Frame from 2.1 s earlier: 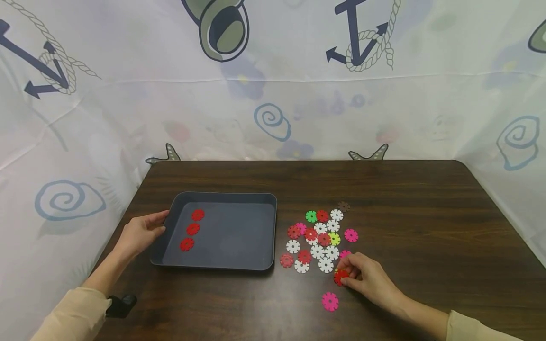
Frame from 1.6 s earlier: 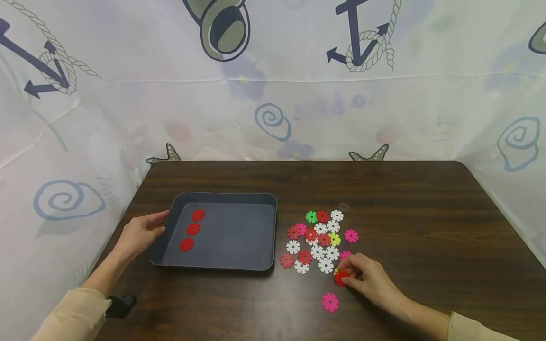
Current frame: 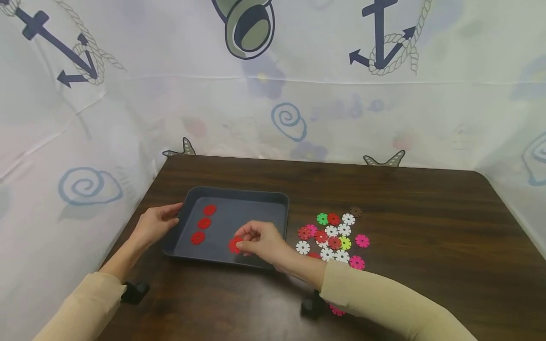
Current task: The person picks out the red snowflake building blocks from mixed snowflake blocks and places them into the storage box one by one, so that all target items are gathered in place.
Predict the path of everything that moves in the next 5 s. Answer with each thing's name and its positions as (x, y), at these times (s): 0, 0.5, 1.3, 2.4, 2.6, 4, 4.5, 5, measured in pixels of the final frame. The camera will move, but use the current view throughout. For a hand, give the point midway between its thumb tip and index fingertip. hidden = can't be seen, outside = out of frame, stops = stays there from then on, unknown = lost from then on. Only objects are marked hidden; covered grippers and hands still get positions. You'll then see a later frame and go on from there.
red snowflake block: (236, 245) (207, 239) (193, 248) stops
right hand: (230, 242) (200, 238) (185, 245) (182, 249) (182, 249) (213, 227) (253, 217) (290, 209)

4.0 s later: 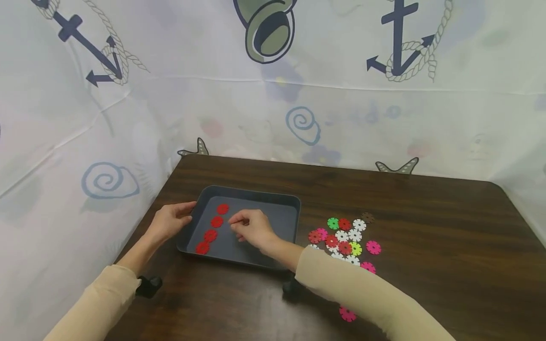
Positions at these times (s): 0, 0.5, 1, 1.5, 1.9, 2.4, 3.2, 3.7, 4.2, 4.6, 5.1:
red snowflake block: (345, 224) (345, 224) (345, 224) (345, 224) (345, 224) (345, 224) (345, 223) (345, 224) (344, 222) (328, 215) (289, 206)
right hand: (224, 225) (264, 217) (300, 212) (330, 211) (341, 214) (339, 219) (338, 221) (339, 221) (337, 218) (322, 212) (282, 203)

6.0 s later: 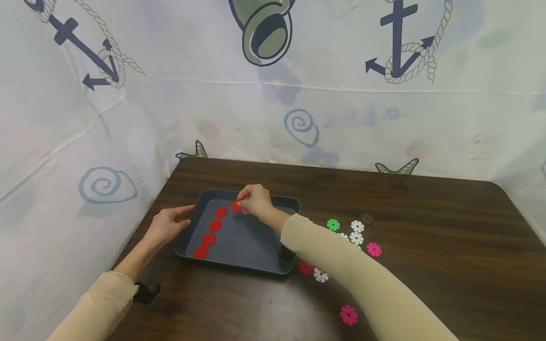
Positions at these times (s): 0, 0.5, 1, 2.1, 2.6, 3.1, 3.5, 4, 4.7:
right hand: (231, 203) (233, 209) (233, 209) (235, 206) (240, 200) (258, 202) (284, 206) (318, 217) (340, 236)

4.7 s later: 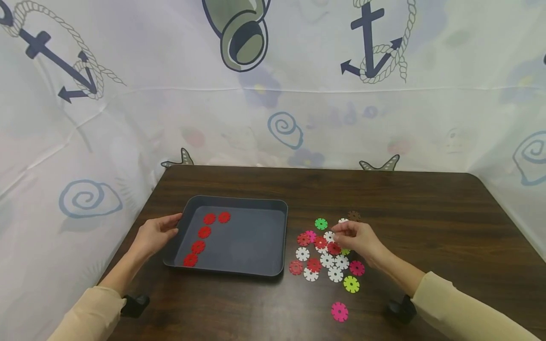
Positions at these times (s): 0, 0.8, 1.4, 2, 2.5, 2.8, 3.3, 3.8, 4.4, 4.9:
red snowflake block: (334, 248) (334, 248) (334, 248) (334, 247) (329, 240) (312, 235) (276, 224) (238, 215) (217, 216) (220, 226)
right hand: (326, 234) (326, 245) (327, 247) (327, 247) (323, 238) (306, 231) (268, 222) (231, 212) (212, 214) (213, 224)

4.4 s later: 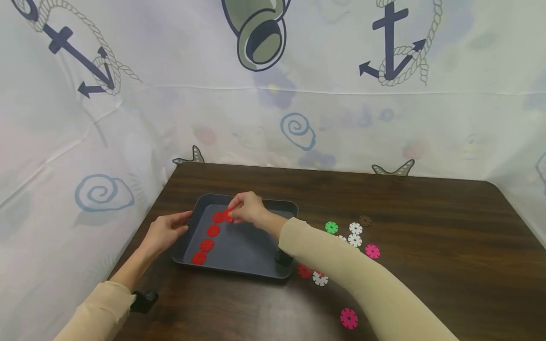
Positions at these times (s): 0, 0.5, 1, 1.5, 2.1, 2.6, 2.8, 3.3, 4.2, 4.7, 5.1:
red snowflake block: (228, 215) (231, 226) stops
right hand: (223, 213) (223, 223) (222, 225) (222, 226) (223, 226) (223, 226) (223, 225) (224, 223) (229, 215) (259, 210) (284, 215)

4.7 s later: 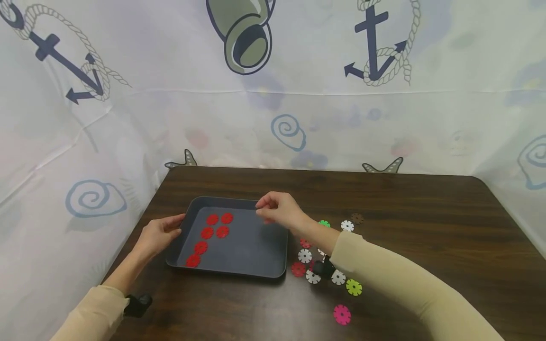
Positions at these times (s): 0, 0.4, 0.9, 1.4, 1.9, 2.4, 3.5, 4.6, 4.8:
red snowflake block: (323, 244) (323, 244) (323, 244) (323, 244) (323, 244) (323, 244) (324, 244) (313, 239) (305, 239)
right hand: (250, 211) (275, 215) (299, 221) (311, 230) (316, 239) (316, 242) (316, 243) (308, 237) (298, 236)

